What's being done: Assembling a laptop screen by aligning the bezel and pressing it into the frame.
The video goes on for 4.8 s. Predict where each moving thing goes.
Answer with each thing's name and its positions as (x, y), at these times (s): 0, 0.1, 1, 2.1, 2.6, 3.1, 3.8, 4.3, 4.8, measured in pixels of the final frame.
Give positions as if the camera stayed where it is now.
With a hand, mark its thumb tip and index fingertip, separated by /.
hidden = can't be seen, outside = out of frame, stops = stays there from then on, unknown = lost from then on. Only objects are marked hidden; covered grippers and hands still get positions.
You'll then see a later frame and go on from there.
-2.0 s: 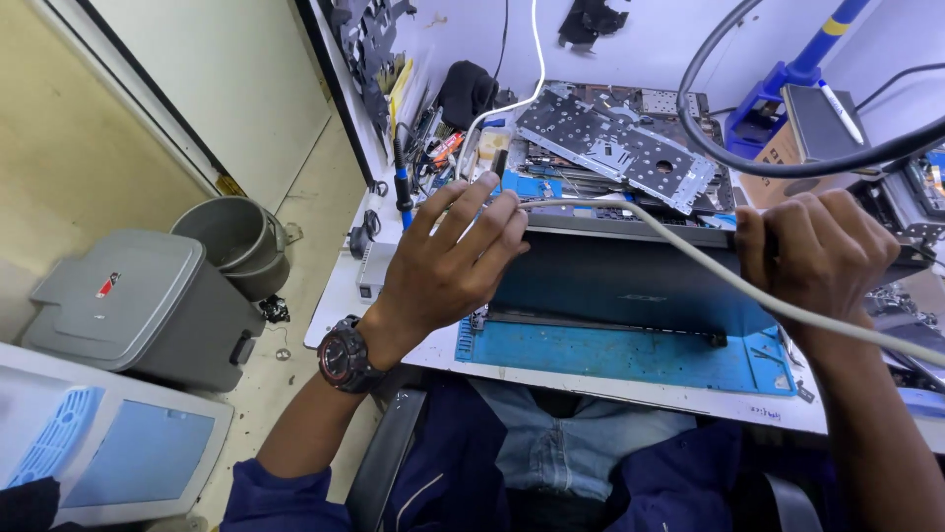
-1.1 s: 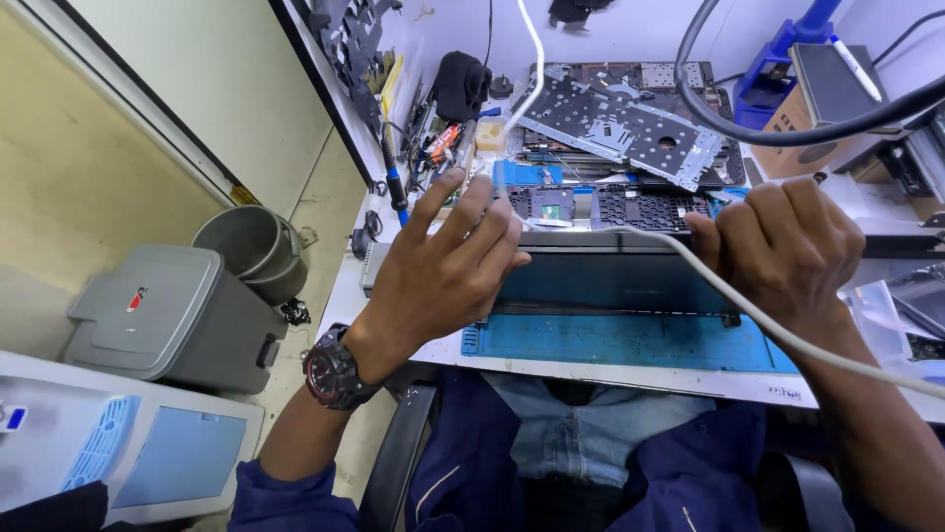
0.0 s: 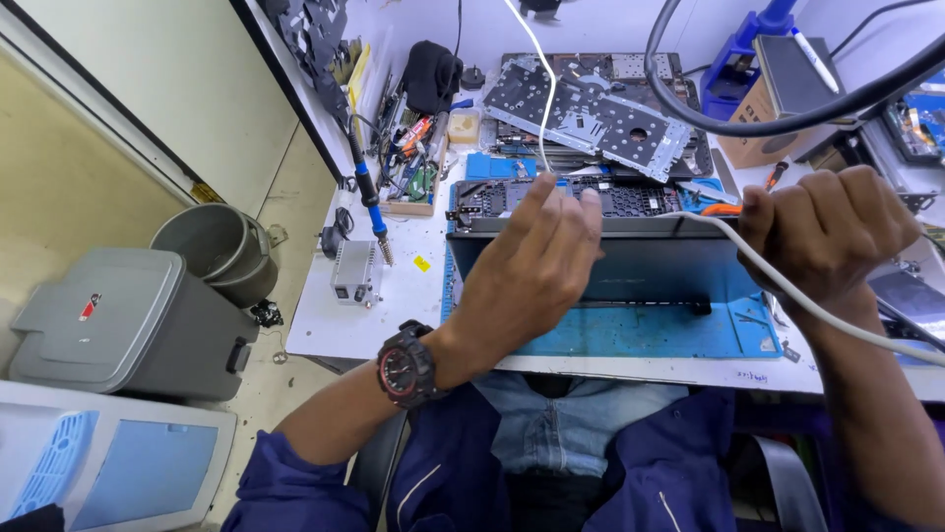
Acer laptop screen assembly: (635, 263) (641, 262) (619, 366) (590, 379) (586, 378) (581, 378) (579, 379) (571, 374) (566, 372)
black Acer screen bezel: hidden hidden (630, 436) (590, 467) (591, 467) (594, 467) (595, 470) (588, 461) (582, 456)
left hand: (602, 240)/(593, 196) (630, 235)/(606, 206) (579, 450)/(582, 434) (483, 484)/(482, 453) (489, 488)/(481, 449) (479, 483)/(479, 441) (482, 475)/(480, 436) stops
right hand: (764, 190)/(782, 227) (763, 187)/(778, 225) (726, 455)/(728, 454) (645, 490)/(661, 489) (654, 487)/(659, 487) (660, 505)/(659, 494) (665, 508)/(667, 498) (642, 529)/(657, 477) (624, 493)/(634, 470)

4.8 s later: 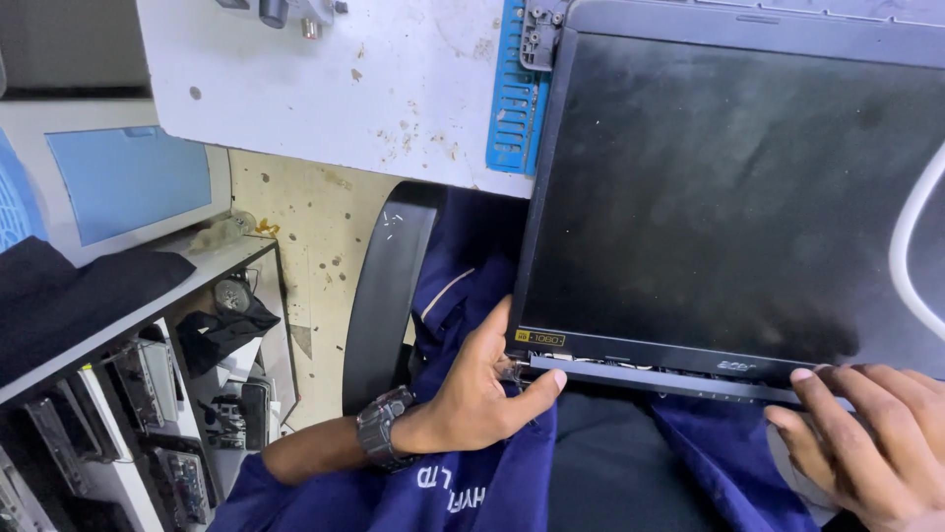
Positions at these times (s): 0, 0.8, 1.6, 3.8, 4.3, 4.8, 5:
Acer laptop screen assembly: (756, 204) (781, 212) (775, 210) (718, 178) (707, 191) (701, 183) (704, 183)
black Acer screen bezel: (735, 365) (735, 361) (749, 362) (716, 344) (708, 347) (702, 346) (699, 350)
left hand: (564, 372)/(562, 300) (561, 367)/(556, 295) (549, 363)/(530, 292) unknown
right hand: (772, 407)/(801, 376) outside outside (942, 423)/outside (940, 407)/outside outside outside

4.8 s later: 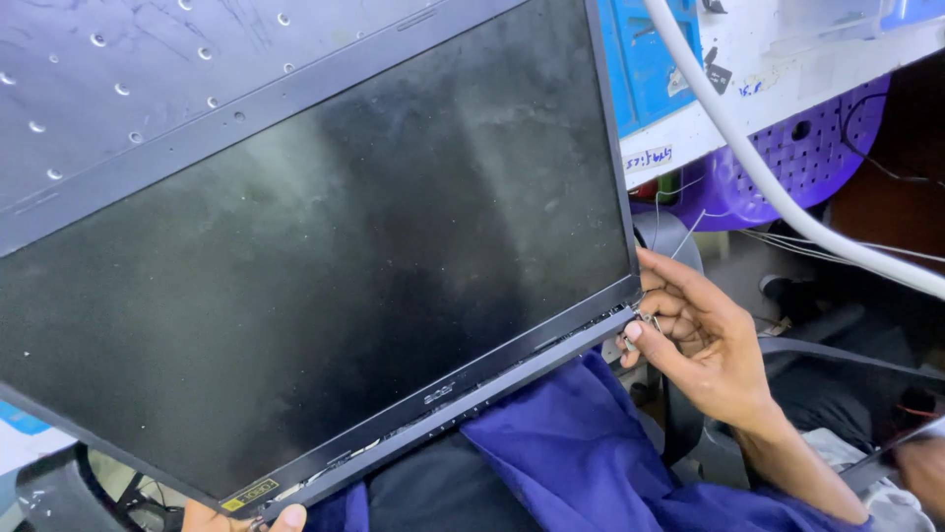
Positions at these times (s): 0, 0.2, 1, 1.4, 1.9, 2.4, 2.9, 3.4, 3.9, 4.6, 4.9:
Acer laptop screen assembly: (347, 259) (348, 256) (331, 214) (327, 194) (350, 193) (364, 170) (372, 163) (371, 161) (352, 195) (349, 214) (353, 201)
black Acer screen bezel: (439, 393) (441, 395) (418, 350) (413, 349) (405, 372) (409, 350) (419, 343) (424, 341) (420, 382) (428, 413) (427, 405)
left hand: (290, 520)/(248, 466) (297, 509)/(254, 458) (245, 499)/(185, 426) (171, 518)/(107, 456) (314, 472)/(305, 424) (286, 462)/(299, 440) (294, 447)/(305, 445) (297, 439)/(313, 444) (374, 494)/(255, 465) (193, 464)/(179, 470) outside/(27, 477)
right hand: (629, 333)/(638, 254) (632, 338)/(642, 259) (607, 320)/(640, 222) (621, 316)/(681, 220) (471, 387)/(433, 339) (470, 329)/(459, 300) (474, 315)/(461, 294) (476, 323)/(464, 299) (442, 410)/(418, 351) (446, 441)/(445, 421) (446, 434)/(448, 417)

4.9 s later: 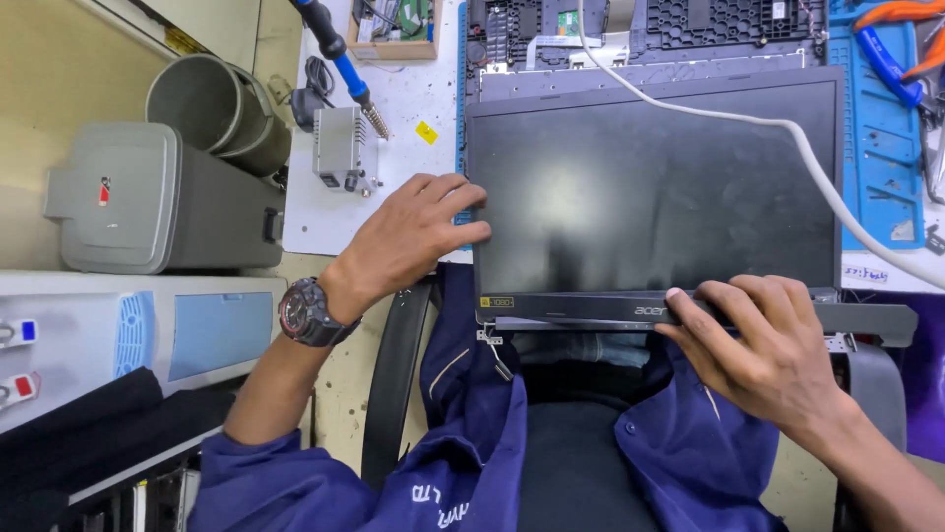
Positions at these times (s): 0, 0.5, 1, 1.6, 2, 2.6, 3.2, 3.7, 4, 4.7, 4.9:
Acer laptop screen assembly: (657, 195) (660, 198) (663, 199) (657, 201) (653, 200) (649, 201) (634, 212) (625, 211) (606, 215) (600, 228) (601, 231)
black Acer screen bezel: (650, 310) (644, 314) (644, 314) (638, 316) (634, 319) (685, 239) (689, 141) stops
left hand: (437, 223)/(473, 233) (488, 226)/(483, 253) (480, 241)/(476, 262) (471, 269)/(484, 282) (479, 275)/(482, 291) (481, 286)/(489, 294) (512, 318)/(516, 326) (521, 316)/(508, 314) (517, 323)/(497, 309) (499, 327)/(499, 321) (503, 329)/(502, 318)
right hand: (661, 322)/(675, 300) (660, 326)/(675, 301) (663, 325)/(678, 300) (660, 326)/(673, 296) (654, 332)/(672, 309) (719, 248)/(727, 215) (647, 346)/(659, 324) (669, 332)/(646, 331) (667, 329)/(653, 335) (659, 344)/(659, 339) (664, 345)/(659, 339)

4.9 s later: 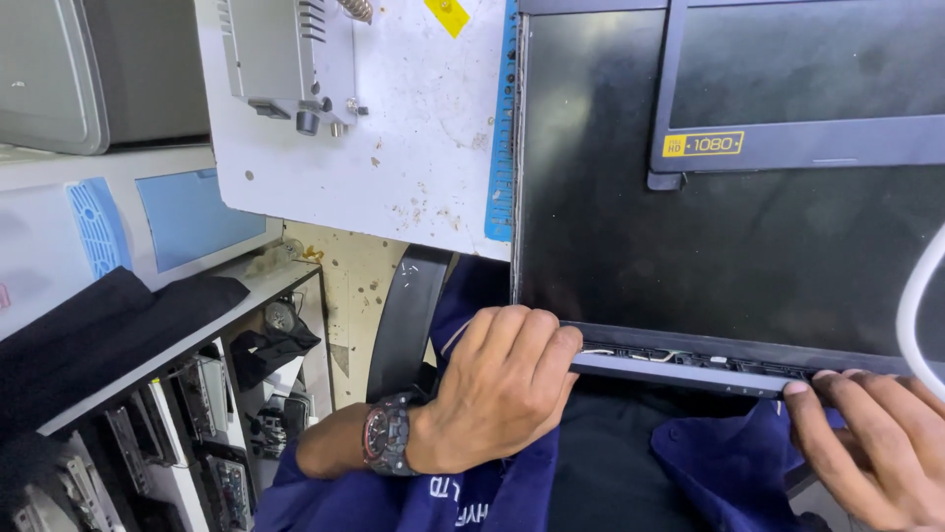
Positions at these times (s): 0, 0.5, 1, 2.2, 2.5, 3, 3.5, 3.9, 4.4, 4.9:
Acer laptop screen assembly: (746, 199) (742, 198) (744, 195) outside outside outside outside outside outside outside
left hand: (564, 351)/(566, 338) (557, 342)/(559, 356) (566, 344)/(550, 375) outside outside outside unknown
right hand: (800, 400)/(793, 387) (805, 403)/(798, 381) (802, 381)/(798, 380) outside outside outside unknown

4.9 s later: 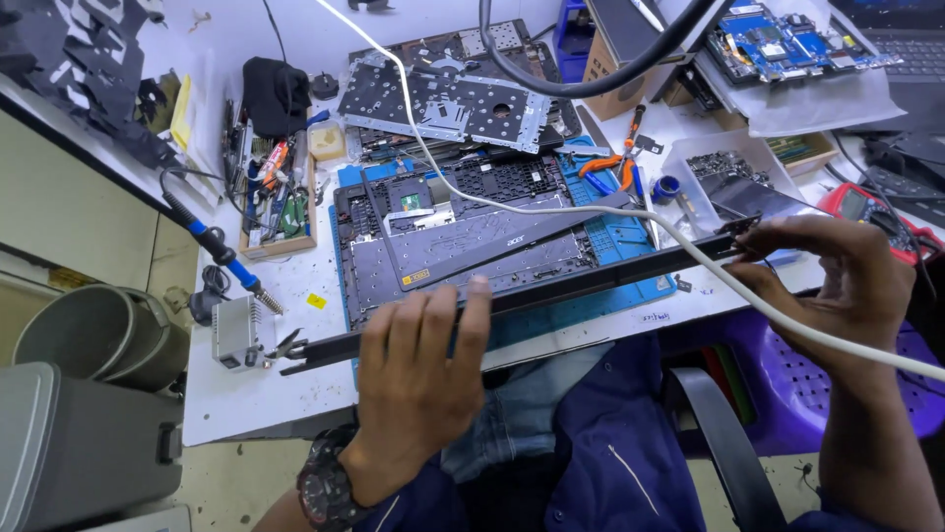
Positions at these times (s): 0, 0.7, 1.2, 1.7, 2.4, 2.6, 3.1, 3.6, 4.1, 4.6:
Acer laptop screen assembly: (532, 299) (518, 331) (509, 335) (508, 339) (528, 278) (527, 277) (511, 310) (543, 284) (496, 309) (506, 272)
left hand: (474, 328)/(485, 286) (706, 258)/(676, 275) (742, 284)/(680, 250) (701, 261)/(676, 267) (612, 278)/(561, 247) (602, 261)/(554, 246) (516, 299)/(490, 268) (347, 340)/(317, 322) (457, 329)/(423, 307) (485, 224)/(438, 247)
right hand: (725, 268)/(781, 225) (734, 288)/(785, 239) (724, 305)/(754, 245) (721, 304)/(751, 255) (639, 275)/(634, 241) (633, 233)/(629, 218) (643, 266)/(637, 228) (677, 262)/(669, 218) (580, 305)/(582, 254) (594, 190)/(632, 215)

